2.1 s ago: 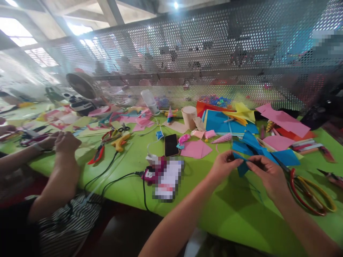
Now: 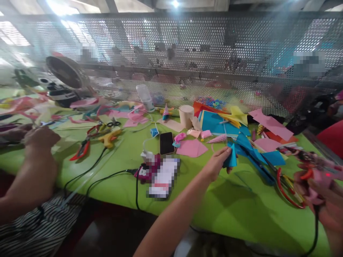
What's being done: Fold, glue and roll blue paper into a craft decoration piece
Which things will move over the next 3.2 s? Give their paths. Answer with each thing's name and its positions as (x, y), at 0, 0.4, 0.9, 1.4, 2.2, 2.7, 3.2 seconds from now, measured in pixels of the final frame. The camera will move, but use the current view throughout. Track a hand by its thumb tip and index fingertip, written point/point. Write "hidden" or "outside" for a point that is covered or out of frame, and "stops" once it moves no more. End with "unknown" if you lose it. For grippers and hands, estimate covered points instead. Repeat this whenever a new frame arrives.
pink hot glue gun: hidden (283, 162) (279, 162) (278, 163) (278, 162) (277, 164) (275, 166)

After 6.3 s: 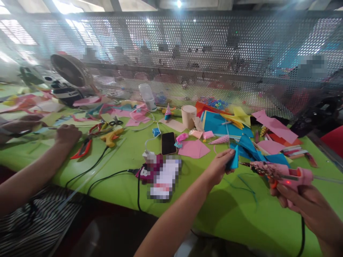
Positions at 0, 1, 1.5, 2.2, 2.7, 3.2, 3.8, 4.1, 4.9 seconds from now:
pink hot glue gun: (286, 177) (286, 167) (287, 168) (285, 169) (285, 172) (284, 176) (288, 180) outside (319, 167)
right hand: (274, 184)/(271, 190) (273, 175)/(270, 177) (274, 176)/(270, 179) (273, 176)/(269, 181) (273, 179)/(274, 191) (272, 185)/(269, 186) (281, 191)/(278, 192) (331, 178)/(326, 181) unknown

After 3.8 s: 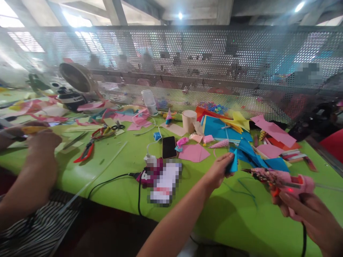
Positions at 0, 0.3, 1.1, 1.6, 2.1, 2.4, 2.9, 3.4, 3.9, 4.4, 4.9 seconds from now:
folded blue paper piece: (234, 163) (230, 162) (237, 160) (241, 163) (245, 172) (250, 172) (247, 171) (247, 163) (242, 160) (237, 159) (239, 158)
pink hot glue gun: (287, 183) outside (317, 174) stops
left hand: (237, 153)/(234, 161) (233, 154)/(230, 158) (239, 156)/(234, 155) (244, 162)/(235, 160) (244, 160)/(237, 162) (246, 163)/(238, 165) (245, 161)/(235, 165) (244, 162)/(235, 161) (238, 157)/(230, 158) (238, 157)/(232, 161) (243, 160)/(237, 163)
right hand: (280, 195)/(278, 197) (329, 182)/(325, 185) unknown

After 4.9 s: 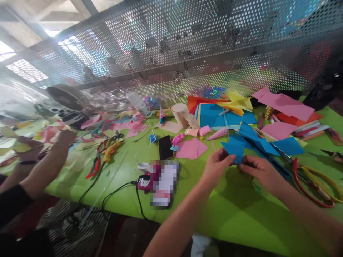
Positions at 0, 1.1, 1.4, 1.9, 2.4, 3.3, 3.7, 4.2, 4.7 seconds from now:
folded blue paper piece: (235, 151) (238, 154) (238, 156) (239, 152) (239, 157) (243, 153) stops
left hand: (238, 154)/(234, 156) (241, 156)/(239, 156) (240, 155)/(235, 157) (242, 157)/(235, 160) (241, 156)/(233, 160) (232, 150)/(228, 153) (231, 151)/(225, 153) (226, 150)/(220, 154) (228, 146)/(226, 151)
right hand: (235, 165)/(241, 171) (242, 158)/(245, 160) (242, 158)/(245, 160) (242, 156)/(246, 158) (242, 157)/(248, 161) (246, 154)/(250, 157) stops

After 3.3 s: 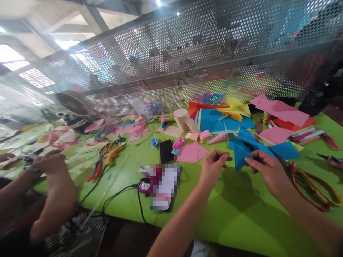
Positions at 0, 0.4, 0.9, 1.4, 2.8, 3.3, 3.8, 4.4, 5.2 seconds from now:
folded blue paper piece: (241, 156) (241, 156) (241, 155) (241, 155) (238, 157) (239, 156) (239, 156) (230, 150) (217, 182)
left hand: (231, 154)/(227, 156) (230, 154)/(224, 157) (225, 153)/(219, 158) (227, 150)/(226, 154) (237, 159)/(233, 162) (238, 159)/(232, 161) (244, 164)/(237, 165) (231, 153)/(227, 153) (226, 187)/(218, 183)
right hand: (244, 157)/(249, 161) (244, 158)/(248, 161) (244, 158)/(248, 160) (245, 157)/(249, 160) (242, 158)/(246, 163) (242, 157)/(246, 163) (243, 157)/(248, 164) (242, 162)/(239, 160) (261, 173)/(252, 168)

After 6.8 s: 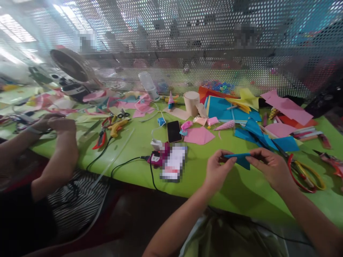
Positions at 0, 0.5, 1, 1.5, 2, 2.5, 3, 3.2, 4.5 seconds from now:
left hand: (238, 158)/(233, 157) (237, 156)/(233, 157) (238, 157)/(232, 157) (237, 157)/(231, 158) (237, 157)/(232, 158) (240, 157)/(234, 158) (241, 158)/(235, 159) (241, 158)/(235, 159) (243, 160)/(238, 161)
right hand: (245, 157)/(247, 157) (244, 159)/(245, 160) (244, 160)/(245, 162) (242, 161)/(244, 164) (243, 162)/(244, 163) (243, 162)/(245, 163) (243, 162)/(244, 163) stops

